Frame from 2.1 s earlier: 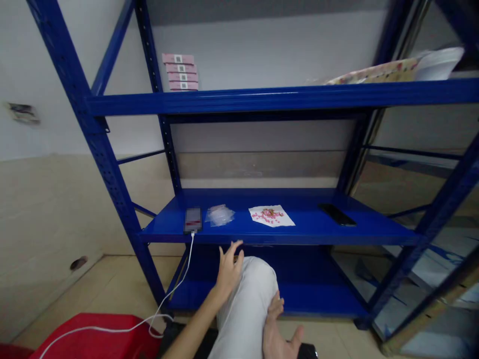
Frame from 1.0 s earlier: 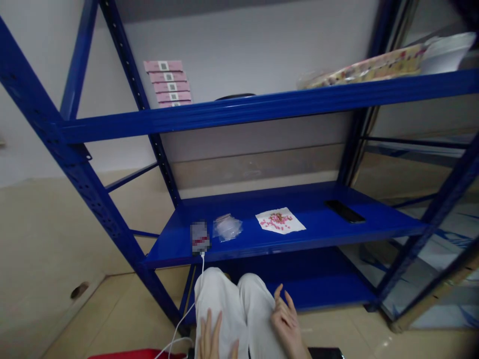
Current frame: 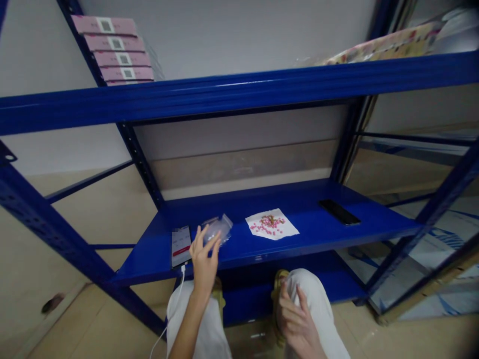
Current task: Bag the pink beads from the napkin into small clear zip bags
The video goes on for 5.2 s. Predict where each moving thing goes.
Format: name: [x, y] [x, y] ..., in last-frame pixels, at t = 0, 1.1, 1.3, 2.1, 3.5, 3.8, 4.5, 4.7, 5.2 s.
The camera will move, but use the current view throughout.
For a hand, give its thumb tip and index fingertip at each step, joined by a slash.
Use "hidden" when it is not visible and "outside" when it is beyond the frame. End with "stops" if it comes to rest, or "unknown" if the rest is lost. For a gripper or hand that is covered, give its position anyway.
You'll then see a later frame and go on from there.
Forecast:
small clear zip bag: [217, 231] [231, 213] [246, 203] [227, 225] [236, 219] [237, 221] [240, 226] stops
left hand: [216, 242]/[220, 233] [236, 217]/[236, 223] [238, 211]/[242, 216] [224, 225]/[227, 225] [233, 223]/[236, 226] [235, 226]/[240, 226] [248, 235]/[242, 217] [249, 233]/[240, 217] [250, 232]/[240, 219]
right hand: [292, 284]/[284, 280] [237, 222]/[236, 215] [239, 218]/[241, 211] [231, 226]/[232, 219] [244, 220]/[239, 219] [241, 229]/[234, 223] [249, 224]/[243, 218] [271, 222]/[270, 220] [280, 230]/[284, 230]

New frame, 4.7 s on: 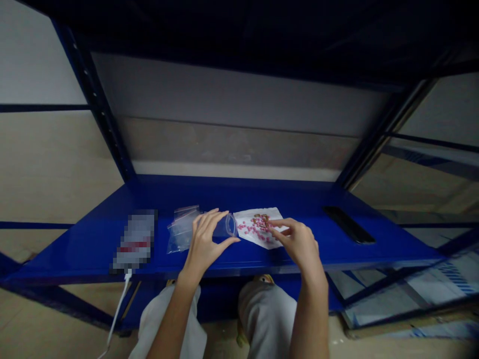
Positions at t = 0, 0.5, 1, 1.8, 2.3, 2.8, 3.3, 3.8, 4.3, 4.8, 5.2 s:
pink bead: hidden [274, 237] [231, 222] hidden hidden hidden hidden hidden hidden hidden hidden
pink bead: hidden hidden hidden hidden [277, 235] [242, 222] hidden hidden hidden hidden hidden
pink bead: hidden hidden hidden hidden hidden hidden hidden hidden [267, 235] [242, 223] [240, 218]
right hand: [270, 227]/[268, 224] [277, 237]/[281, 238] [234, 221]/[231, 220] [274, 237]/[276, 234] [279, 236]/[281, 232] [244, 221]/[247, 207] [256, 218]/[255, 208] [269, 241]/[269, 237] [269, 239]/[267, 236] [246, 222]/[246, 209] [243, 219]/[241, 208]

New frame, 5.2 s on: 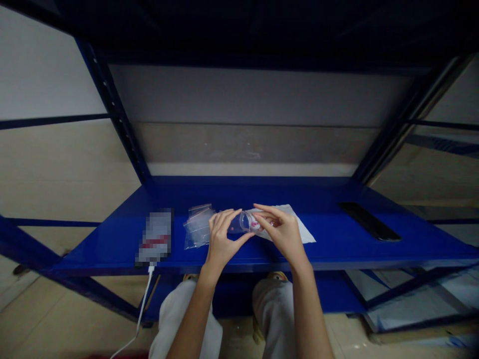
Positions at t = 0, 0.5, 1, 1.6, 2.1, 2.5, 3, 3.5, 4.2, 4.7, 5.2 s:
pink bead: hidden [280, 230] [268, 223] hidden hidden hidden hidden hidden hidden hidden hidden
pink bead: hidden hidden hidden hidden hidden [276, 234] [276, 223] [245, 222] hidden hidden hidden
right hand: [257, 216]/[253, 205] [283, 233]/[283, 232] [273, 224]/[272, 224] [265, 218]/[262, 218] [278, 234]/[278, 234] [279, 236]/[280, 233] [279, 224]/[279, 224] [248, 223]/[246, 218] [283, 224]/[282, 222] [272, 219]/[275, 220] [277, 219]/[277, 219]

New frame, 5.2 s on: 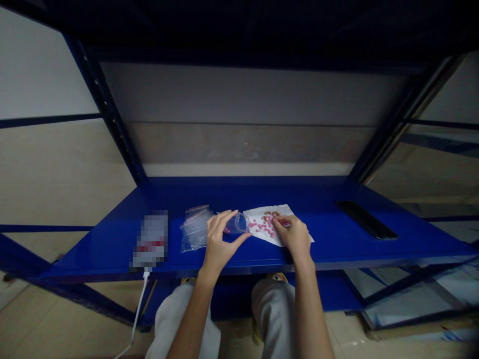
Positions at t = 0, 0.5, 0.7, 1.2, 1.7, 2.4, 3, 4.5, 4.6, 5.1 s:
small clear zip bag: [237, 223] [237, 223] [236, 223] [237, 224] [236, 223] [229, 224] [235, 225] [236, 238] stops
left hand: [248, 233]/[237, 213] [247, 233]/[236, 214] [248, 233]/[237, 214] [248, 233]/[238, 213] [248, 233]/[237, 213] [238, 228]/[228, 213] [232, 222]/[229, 217] [230, 224]/[231, 223] [230, 224]/[231, 224] [231, 225]/[231, 230]
right hand: [275, 220]/[275, 220] [273, 213]/[271, 211] [269, 217]/[270, 212] [278, 216]/[277, 216] [278, 213]/[279, 208] [240, 225]/[244, 207] [244, 217]/[240, 211] [241, 221]/[238, 222] stops

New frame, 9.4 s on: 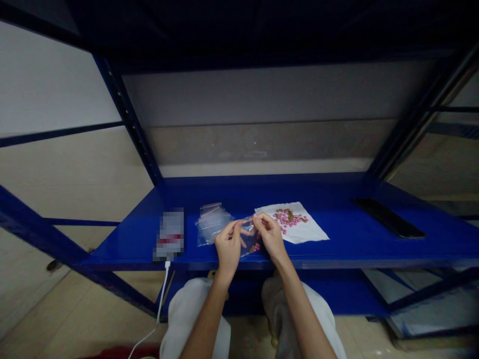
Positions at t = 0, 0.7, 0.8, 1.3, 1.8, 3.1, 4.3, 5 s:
small clear zip bag: [250, 236] [247, 211] [246, 211] [239, 222] stops
small clear zip bag: hidden hidden hidden [219, 224] [234, 225] [258, 231] [266, 229] [268, 236]
left hand: [241, 221]/[246, 223] [215, 216]/[218, 211] [219, 217]/[219, 212] [218, 219]/[219, 213] [240, 236]/[244, 233] [257, 231]/[252, 245] [262, 230]/[261, 252] [265, 236]/[268, 252]
right hand: [252, 217]/[252, 226] [260, 212]/[263, 206] [257, 213]/[258, 212] [251, 217]/[250, 216] [260, 211]/[247, 221] [268, 230]/[274, 206] [284, 237]/[292, 213] [275, 245]/[284, 220]

